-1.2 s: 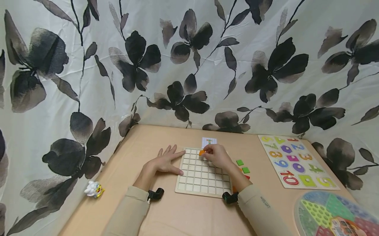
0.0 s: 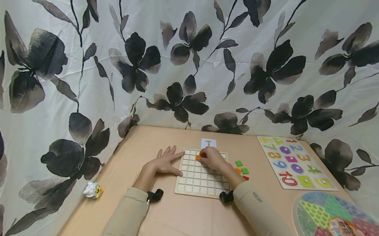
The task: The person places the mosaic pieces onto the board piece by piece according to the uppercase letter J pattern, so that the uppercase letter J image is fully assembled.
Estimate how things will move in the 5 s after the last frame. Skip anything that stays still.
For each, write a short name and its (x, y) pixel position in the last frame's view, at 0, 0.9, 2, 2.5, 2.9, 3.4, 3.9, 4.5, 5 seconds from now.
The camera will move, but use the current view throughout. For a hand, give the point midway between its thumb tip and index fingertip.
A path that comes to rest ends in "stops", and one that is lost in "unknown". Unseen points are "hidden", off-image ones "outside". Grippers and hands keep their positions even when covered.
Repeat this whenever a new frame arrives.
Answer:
green square tile: (239, 163) (239, 163) (239, 163) (239, 163) (239, 163) (238, 163) (238, 162) (237, 161) (232, 158)
right hand: (197, 159) (201, 152) (225, 151) (233, 155) (237, 158) (237, 164) (237, 164) (237, 159) (233, 156)

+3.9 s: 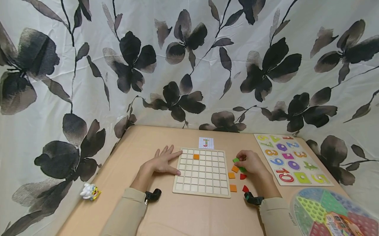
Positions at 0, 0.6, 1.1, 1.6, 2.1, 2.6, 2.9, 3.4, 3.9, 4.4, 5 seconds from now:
green square tile: (236, 161) (234, 159) (230, 157) (223, 151) (213, 150) (207, 154) (205, 156) stops
right hand: (235, 162) (234, 158) (230, 155) (223, 151) (213, 151) (206, 155) (205, 157) (203, 158) (202, 157) (202, 158) (207, 154)

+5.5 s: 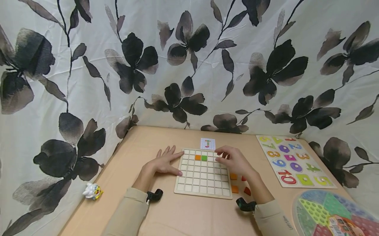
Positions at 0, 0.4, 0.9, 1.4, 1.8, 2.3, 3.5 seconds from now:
right hand: (214, 157) (221, 155) (231, 161) (234, 167) (234, 171) (235, 171) (233, 165)

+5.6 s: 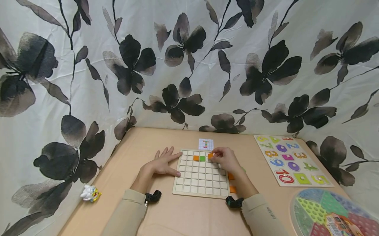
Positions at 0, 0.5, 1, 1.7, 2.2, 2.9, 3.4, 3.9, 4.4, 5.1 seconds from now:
right hand: (211, 157) (208, 158) (209, 159) (210, 157) (213, 154) (222, 155) (229, 161) (230, 172) (230, 176) (230, 177)

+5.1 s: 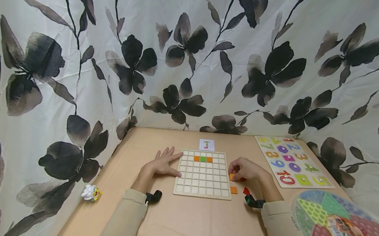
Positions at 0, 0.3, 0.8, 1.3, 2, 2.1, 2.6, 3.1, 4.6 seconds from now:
orange square tile: (232, 177) (231, 175) (230, 168) (226, 155) (215, 152) (214, 153) (208, 157) (205, 161) (203, 164)
right hand: (230, 178) (229, 176) (228, 166) (226, 155) (215, 153) (214, 153) (207, 158) (203, 162) (202, 166)

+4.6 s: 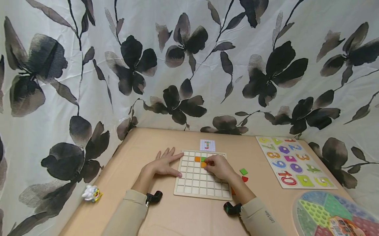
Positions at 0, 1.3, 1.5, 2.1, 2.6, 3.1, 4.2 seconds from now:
right hand: (202, 166) (215, 160) (218, 159) (231, 159) (240, 163) (243, 171) (243, 174)

